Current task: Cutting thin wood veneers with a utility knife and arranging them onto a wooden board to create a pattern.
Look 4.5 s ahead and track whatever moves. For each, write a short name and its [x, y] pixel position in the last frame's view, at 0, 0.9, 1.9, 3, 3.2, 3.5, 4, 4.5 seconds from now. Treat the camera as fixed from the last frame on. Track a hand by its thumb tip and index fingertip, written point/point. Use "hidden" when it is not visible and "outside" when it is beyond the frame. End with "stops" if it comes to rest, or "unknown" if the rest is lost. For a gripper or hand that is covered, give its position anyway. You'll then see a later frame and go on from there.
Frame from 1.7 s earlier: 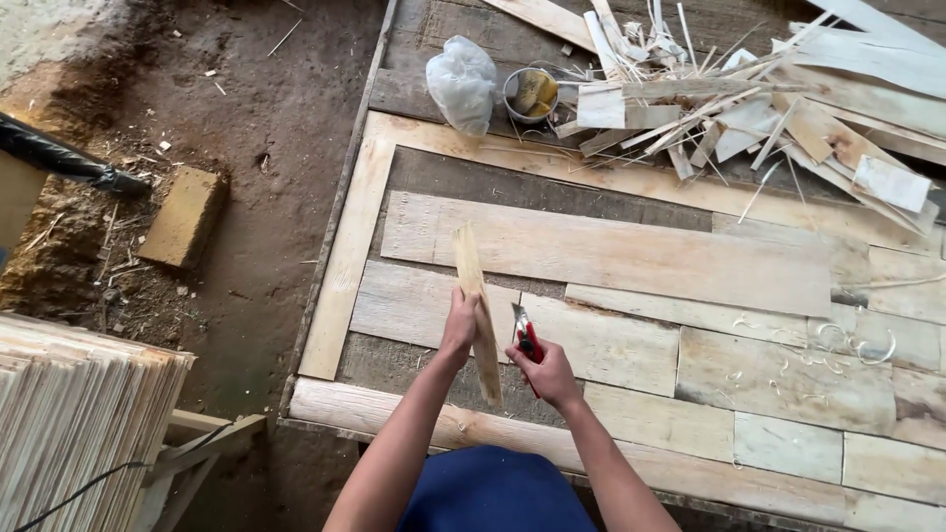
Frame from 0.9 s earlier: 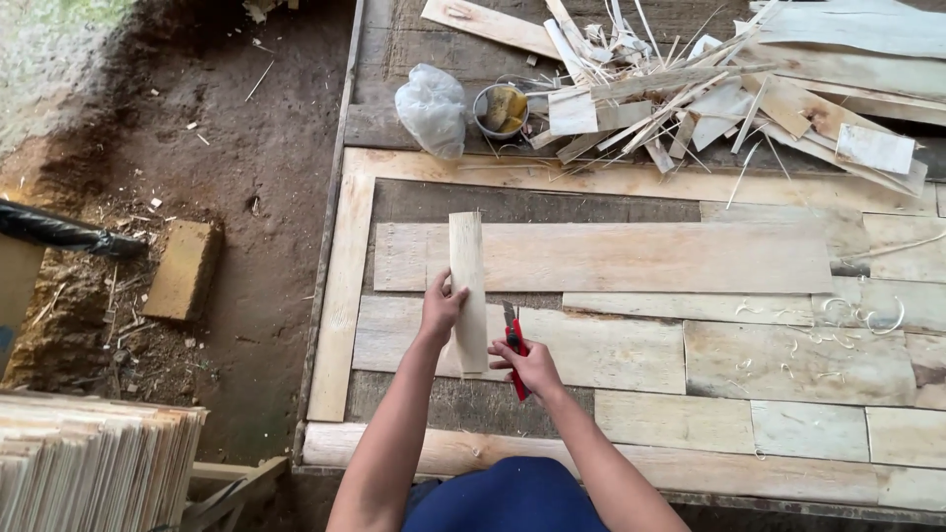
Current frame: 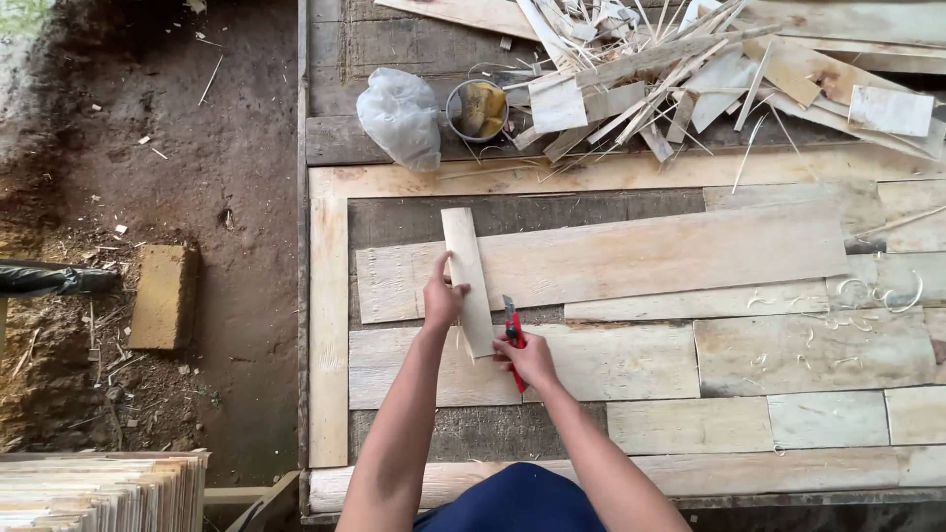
red utility knife: [514, 338] [503, 339] [506, 338] [504, 338] [504, 338] [504, 338] [504, 326] [482, 264]
left hand: [468, 287]/[449, 254] [476, 305]/[457, 266] [475, 305]/[460, 267] [475, 310]/[468, 271] stops
right hand: [493, 343]/[498, 338] [484, 347]/[487, 342] [485, 347]/[487, 342] [485, 349]/[485, 343] [485, 349]/[487, 343] [485, 349]/[487, 343] [487, 332]/[491, 339] [473, 270]/[482, 277]

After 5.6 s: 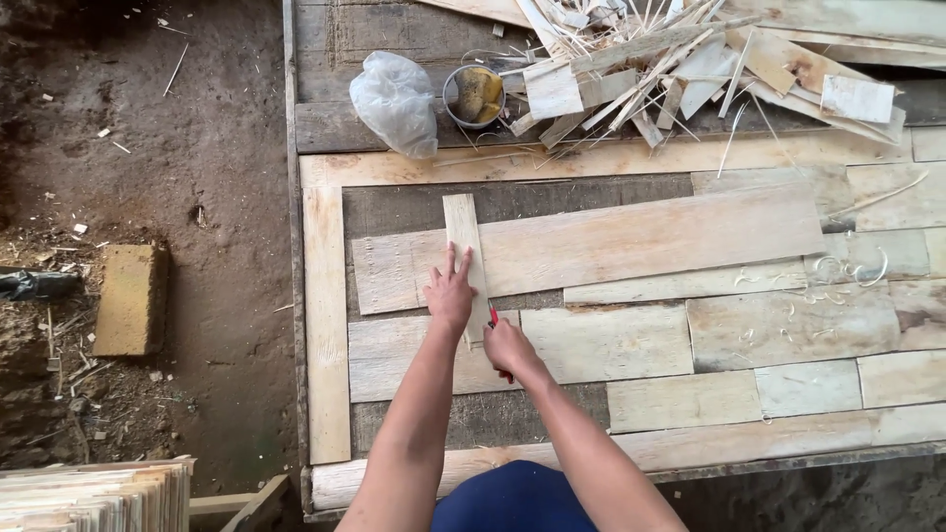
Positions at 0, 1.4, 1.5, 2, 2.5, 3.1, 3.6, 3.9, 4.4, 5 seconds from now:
red utility knife: [495, 325] [486, 264] [488, 278] [498, 325] [492, 248] [484, 244] [488, 281] [492, 297] [502, 324] [518, 298]
short narrow veneer strip: [467, 269] [467, 267] [467, 267] [466, 268] [469, 267] [469, 267] [468, 269] [468, 269] [468, 271] [496, 256]
left hand: [474, 294]/[470, 251] [470, 292]/[470, 250] [474, 286]/[470, 250] [472, 291]/[469, 250] [475, 291]/[469, 255] [476, 291]/[469, 254] [474, 288]/[468, 254] [474, 291]/[468, 254] [475, 293]/[464, 253] [457, 276]/[443, 236]
right hand: [487, 325]/[492, 337] [476, 265]/[481, 286] [481, 278]/[485, 298] [489, 326]/[494, 349] [487, 249]/[490, 270] [479, 248]/[481, 267] [480, 282]/[486, 301] [481, 301]/[488, 318] [482, 338]/[500, 339] [487, 328]/[518, 309]

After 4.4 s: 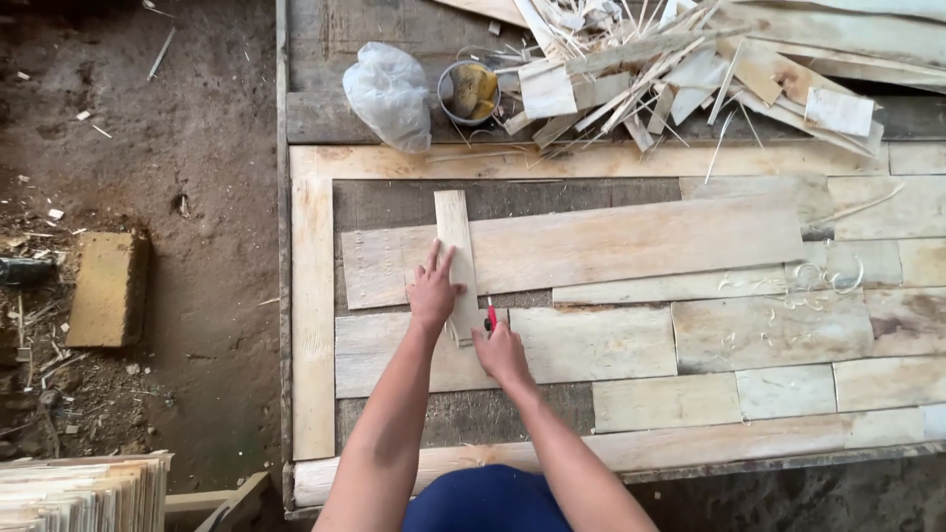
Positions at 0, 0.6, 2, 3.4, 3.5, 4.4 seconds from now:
red utility knife: [491, 321] [507, 296] [694, 387] stops
short narrow veneer strip: [458, 267] [486, 254] [726, 357] stops
long wide veneer sheet: [575, 248] [575, 248] [590, 287] [666, 299] [649, 288] [593, 291]
left hand: [464, 290]/[455, 250] [447, 272]/[433, 232] [488, 269]/[473, 281] [497, 357]/[498, 368] [487, 350]/[490, 359] [463, 368]/[468, 367]
right hand: [470, 334]/[488, 337] [476, 325]/[507, 307] [631, 306]/[617, 309] [655, 293]/[646, 270] [636, 289]/[636, 263] [577, 327]/[588, 310]

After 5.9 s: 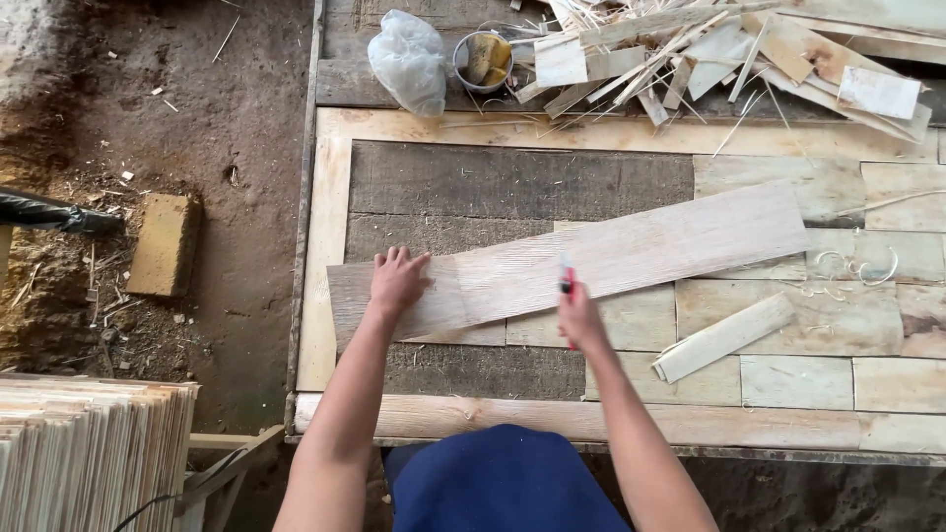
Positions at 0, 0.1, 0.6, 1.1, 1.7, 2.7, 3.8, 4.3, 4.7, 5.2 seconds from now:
red utility knife: [569, 293] [520, 282] [465, 272] [459, 270] [461, 281] [473, 335] [486, 342] [486, 348] [534, 358] [554, 377]
long wide veneer sheet: [576, 265] [576, 265] [576, 265] [576, 265] [576, 265] [576, 265] [576, 265] [576, 265] [576, 265] [619, 263]
left hand: [429, 284]/[429, 258] [429, 282]/[430, 257] [432, 281]/[431, 257] [432, 277]/[430, 259] [433, 265]/[420, 265] [430, 265]/[417, 265] [430, 267]/[419, 267] [429, 269]/[419, 268] [431, 264]/[420, 266] [434, 263]/[418, 279]
right hand: [561, 293]/[560, 293] [512, 293]/[516, 297] [457, 285]/[468, 288] [451, 281]/[464, 283] [451, 294]/[463, 298] [456, 352]/[471, 355] [475, 353]/[476, 362] [477, 352]/[477, 364] [521, 363]/[533, 368] [568, 300]/[556, 304]

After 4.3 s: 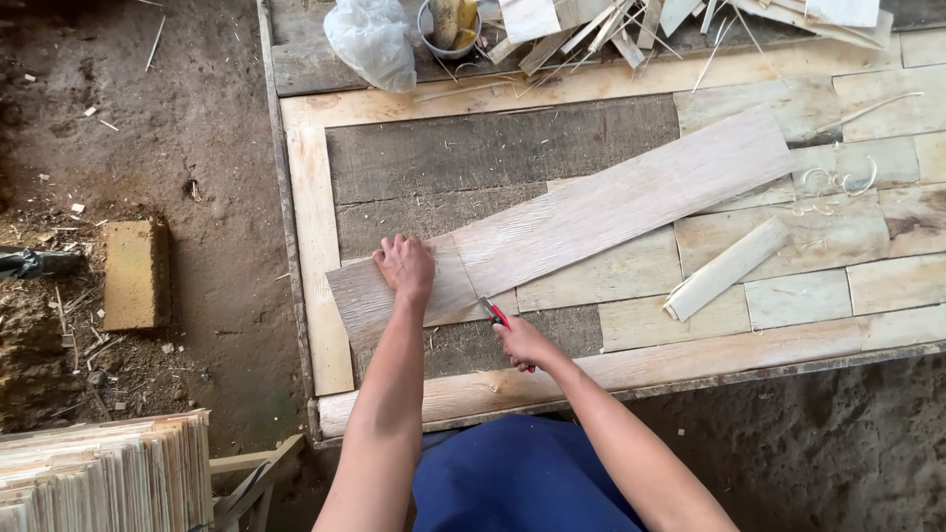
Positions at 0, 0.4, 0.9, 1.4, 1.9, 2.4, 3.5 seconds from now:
red utility knife: [501, 319] [549, 321] [571, 335] stops
long wide veneer sheet: [573, 222] [573, 222] [618, 213] [653, 201] [697, 148] [578, 186] [506, 184]
short rectangular veneer piece: hidden hidden [407, 295] [397, 310] [420, 321] stops
left hand: [430, 250]/[419, 251] [431, 245]/[419, 249] [438, 242]/[423, 262] [438, 249]/[421, 271] [430, 227]/[455, 225] [338, 264]/[360, 275] [329, 256]/[290, 252]
right hand: [494, 325]/[496, 337] [540, 327]/[551, 331] [576, 257]/[563, 263] [599, 245]/[598, 237] [570, 252]/[573, 244] [609, 230]/[611, 225] [558, 191]/[562, 200]

